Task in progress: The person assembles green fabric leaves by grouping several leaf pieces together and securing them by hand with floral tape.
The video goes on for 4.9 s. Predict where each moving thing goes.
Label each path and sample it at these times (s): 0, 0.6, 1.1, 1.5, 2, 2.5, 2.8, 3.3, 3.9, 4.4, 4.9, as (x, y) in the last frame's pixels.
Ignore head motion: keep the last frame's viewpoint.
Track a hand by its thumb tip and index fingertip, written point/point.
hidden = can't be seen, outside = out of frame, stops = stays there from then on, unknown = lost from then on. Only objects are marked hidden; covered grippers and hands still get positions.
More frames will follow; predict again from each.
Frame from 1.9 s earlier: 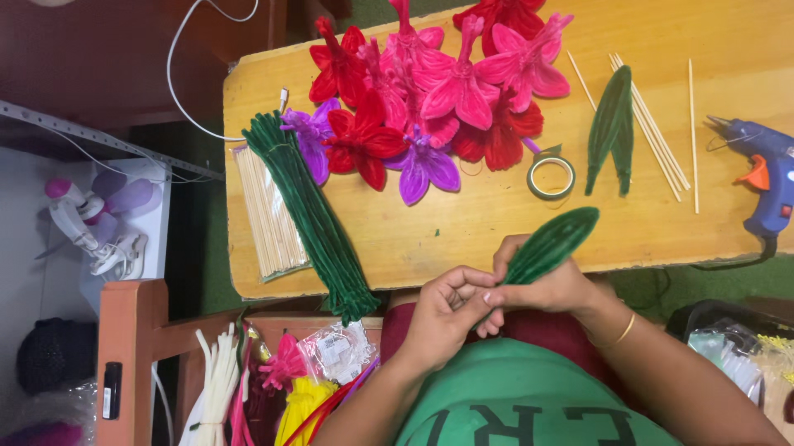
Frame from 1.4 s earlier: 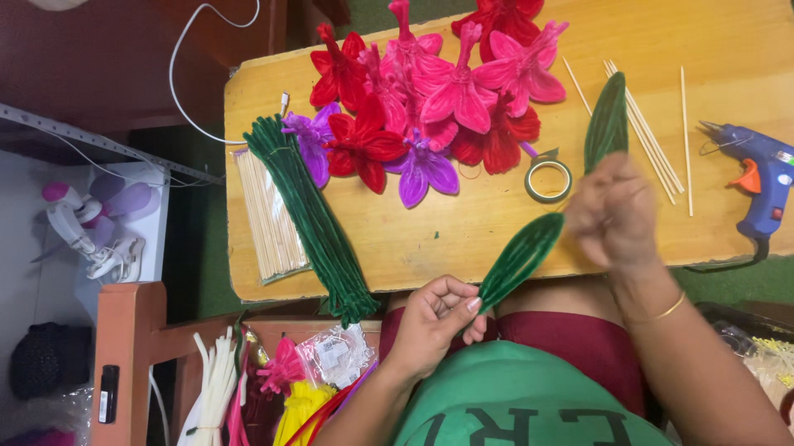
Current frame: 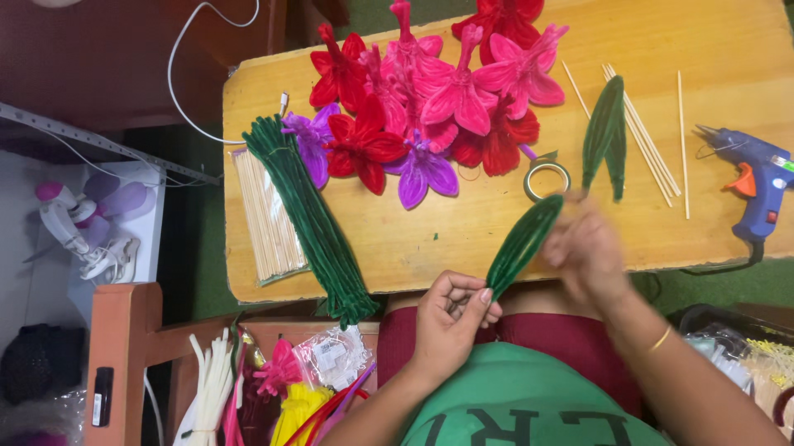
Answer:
green pipe-cleaner leaf: (522, 245) (582, 150) (563, 164) stops
bundle of green pipe cleaners: (311, 219) (293, 211) (272, 234) (373, 257) (377, 263) (270, 263) (298, 237) (277, 253) stops
green pipe cleaner: hidden hidden hidden hidden hidden hidden hidden (514, 252) (475, 236) (441, 246) (446, 253)
green pipe cleaner: hidden hidden hidden hidden hidden hidden hidden (481, 192) (509, 197) stops
pair of green pipe cleaners: hidden hidden hidden hidden hidden (655, 250) (495, 208) (488, 229) stops
left hand: (488, 293)/(484, 291) (362, 235)/(303, 212) (310, 247)/(262, 229) (382, 269)/(360, 247) (420, 265)/(387, 252) (287, 236)/(279, 242) (313, 220)/(264, 214) (426, 253)/(418, 228) (425, 216)/(426, 209) (305, 231)/(307, 226) (292, 242)/(297, 239)
right hand: (569, 228)/(561, 258) (612, 158)/(635, 164) (461, 274)/(457, 269) (411, 284)/(416, 281) (424, 285)/(420, 268) (655, 229)/(666, 250) (528, 221)/(522, 206) (531, 199)/(522, 185) (519, 254)/(501, 256) (573, 259)/(567, 247) (595, 256)/(603, 238)

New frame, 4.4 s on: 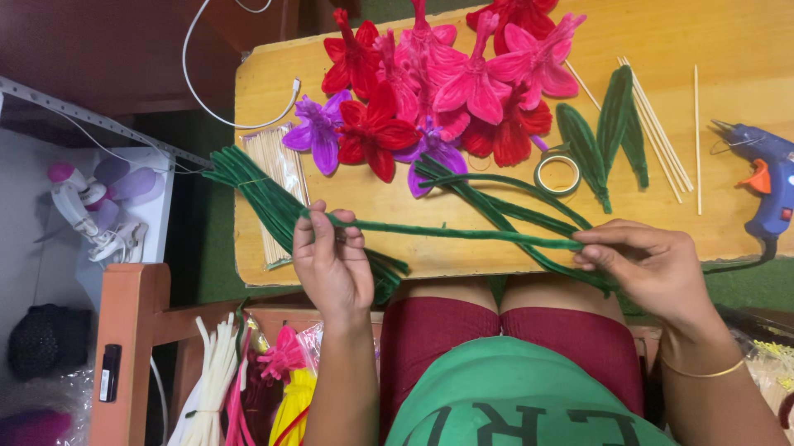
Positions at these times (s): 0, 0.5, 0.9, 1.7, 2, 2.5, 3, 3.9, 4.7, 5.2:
green pipe cleaner: (453, 233) (458, 240) (514, 312) (519, 308) (530, 337) (532, 343) (489, 243) (463, 241) (443, 250) (360, 236)
green pipe cleaner: (524, 187) (524, 187) (524, 187) (524, 187) (524, 187) (524, 187) (524, 187) (524, 187) (498, 188) (456, 220)
left hand: (317, 213)/(320, 209) (304, 224)/(310, 221) (409, 236)/(412, 223) (448, 240)/(453, 227) (524, 273)/(527, 254) (507, 249)/(506, 247) (421, 211)/(417, 217) (396, 212)/(391, 209) (466, 223)/(458, 202) (335, 199)/(354, 188)
right hand: (586, 250)/(580, 239) (609, 247)/(618, 230) (642, 190)/(663, 165) (572, 240)/(591, 209) (540, 276)/(567, 252) (530, 286)/(534, 264) (533, 282)/(539, 262) (522, 276)/(540, 263) (525, 192)/(530, 189) (581, 236)/(578, 236)

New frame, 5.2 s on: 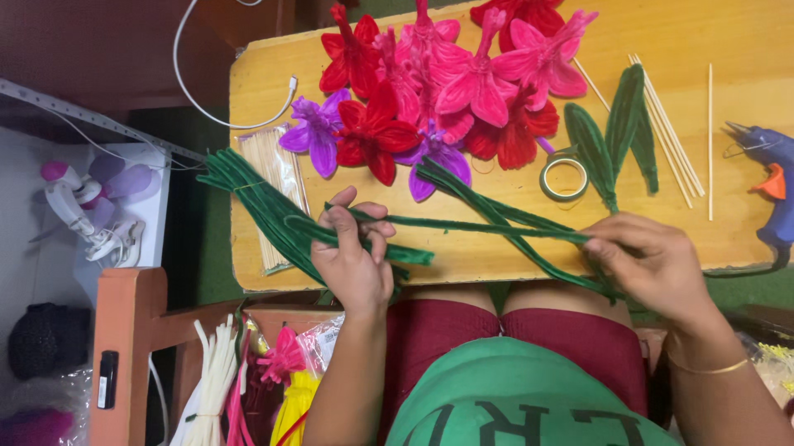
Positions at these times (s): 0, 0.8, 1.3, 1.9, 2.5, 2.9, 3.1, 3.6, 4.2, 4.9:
green pipe cleaner: (360, 244) (465, 265) (467, 268) (404, 248) (403, 247) (415, 256) (426, 258) (416, 256) (461, 266) (484, 257)
green pipe cleaner: (459, 227) (525, 346) (524, 348) (480, 255) (484, 255) (495, 274) (486, 258) (492, 264) (533, 268) (539, 310)
left hand: (334, 207)/(354, 194) (502, 249)/(505, 235) (509, 253)/(513, 241) (418, 214)/(413, 221) (413, 211)/(411, 220) (442, 226)/(444, 229) (460, 228)/(457, 235) (442, 225)/(445, 227) (478, 253)/(494, 235) (498, 248)/(494, 250)
right hand: (587, 243)/(584, 243) (516, 269)/(534, 252) (506, 275)/(518, 267) (518, 306)/(526, 278) (529, 295)/(556, 294) (551, 304)/(526, 245) (471, 273)/(469, 233) (555, 302)/(543, 291) (517, 261)/(508, 259) (513, 261)/(526, 233)

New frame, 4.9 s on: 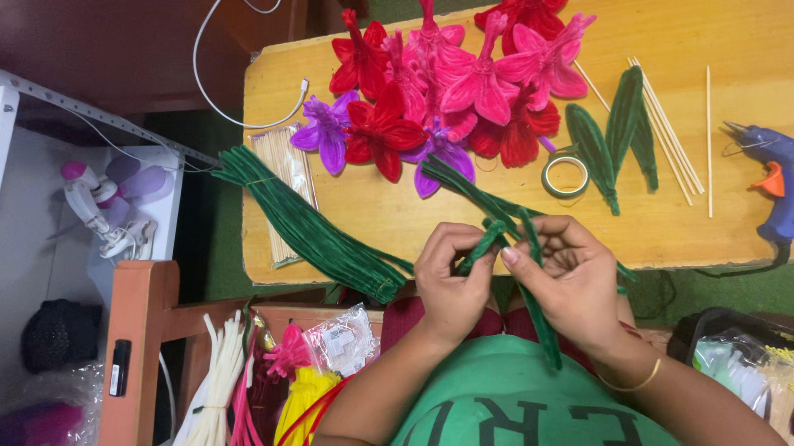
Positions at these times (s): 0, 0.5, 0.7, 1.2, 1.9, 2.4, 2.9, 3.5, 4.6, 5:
green pipe cleaner: (481, 249) (500, 264) (494, 267) (497, 280) (495, 329) (492, 316) (497, 280) (490, 281) (556, 288) (542, 286)
green pipe cleaner: (533, 297) (557, 249) (600, 232) (603, 242) (571, 247) (545, 252) (539, 258) (532, 296) (565, 320) (594, 287)
left hand: (495, 241)/(490, 241) (482, 255)/(494, 257) (482, 264)/(498, 259) (523, 278)/(533, 261) (523, 290)/(533, 291) (514, 267)/(524, 270) (509, 278)/(514, 292) (514, 278)/(523, 287) (551, 290)/(544, 286) (566, 296)/(571, 277)
right hand: (509, 254)/(523, 227) (605, 198)/(600, 212) (716, 177)/(696, 170) (698, 163)/(702, 196) (547, 276)/(533, 265) (516, 295)/(530, 288) (541, 276)/(514, 255) (534, 290)/(529, 270) (562, 289)/(568, 279) (562, 284)/(576, 274)

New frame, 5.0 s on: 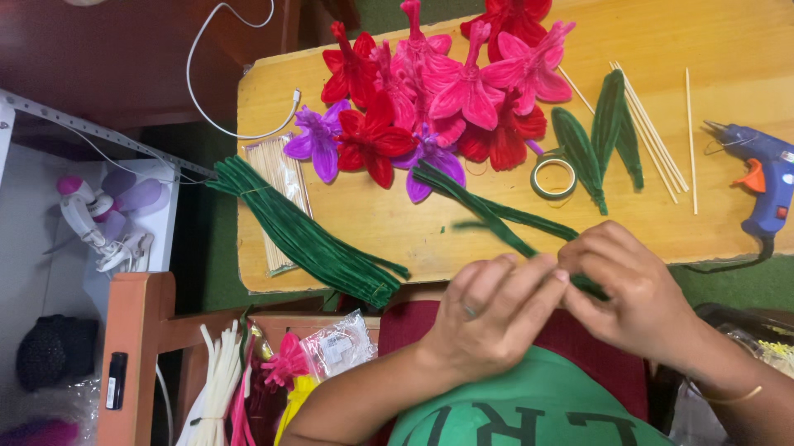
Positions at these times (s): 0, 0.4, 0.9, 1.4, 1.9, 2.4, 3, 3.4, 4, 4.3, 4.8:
green pipe cleaner: (533, 284) (521, 282) (506, 280) (497, 281) (521, 295) (502, 255) (499, 273) (489, 253) (484, 220) (485, 214) (465, 188)
green pipe cleaner: (583, 284) (551, 287) (517, 290) (504, 320) (540, 295) (520, 264) (519, 260) (513, 248) (504, 208) (511, 200) (484, 166)
left hand: (555, 293)/(559, 273) (535, 278)/(538, 281) (507, 239)/(508, 236) (529, 277)/(499, 197) (526, 283)/(551, 270) (514, 269)/(521, 249) (495, 251)/(498, 238) (502, 226)/(492, 214) (462, 184)/(446, 175) (468, 177)/(453, 168) (435, 157)/(423, 150)
right hand: (553, 282)/(567, 272) (556, 278)/(563, 280) (516, 267)/(518, 257) (532, 274)/(516, 267) (541, 219)/(533, 229) (538, 237)/(528, 200) (519, 258)/(516, 235) (516, 251)/(509, 244) (517, 247)/(519, 241) (505, 238)/(502, 239) (575, 211)/(569, 183)

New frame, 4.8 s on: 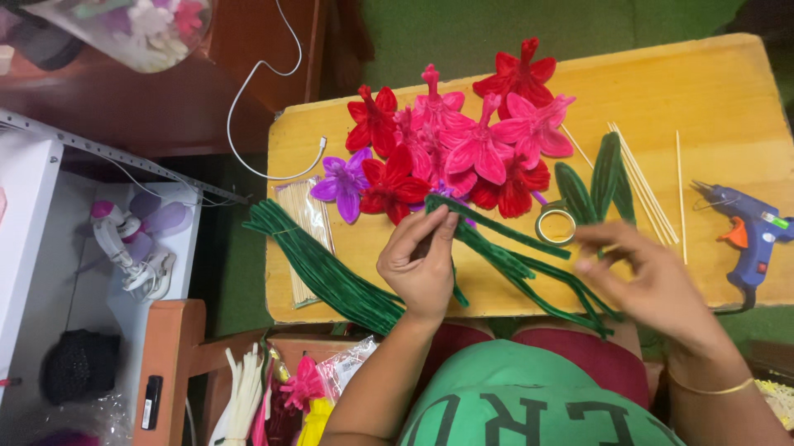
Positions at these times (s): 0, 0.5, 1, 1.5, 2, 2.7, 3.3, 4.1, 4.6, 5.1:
green pipe cleaner: (480, 244) (493, 238) (502, 246) (518, 257) (513, 253) (522, 246) (472, 207) (463, 220) (459, 216) (451, 214)
green pipe cleaner: (498, 227) (504, 237) (514, 248) (532, 258) (523, 250) (531, 246) (479, 205) (470, 218) (466, 213) (457, 212)
left hand: (454, 216)/(444, 210) (474, 219)/(472, 198) (504, 230)/(503, 215) (519, 240)/(532, 229) (528, 273)/(542, 257) (527, 274)/(557, 257) (519, 243)/(522, 211) (512, 249)/(506, 216) (512, 245)/(498, 210) (509, 242)/(490, 206)
right hand: (577, 263)/(572, 235) (510, 247)/(506, 225) (520, 255)/(515, 242) (521, 203)/(520, 202) (526, 205)/(522, 213) (529, 171)/(524, 177) (521, 252)/(520, 236) (526, 251)/(516, 244) (524, 246)/(522, 236) (522, 255)/(518, 247)

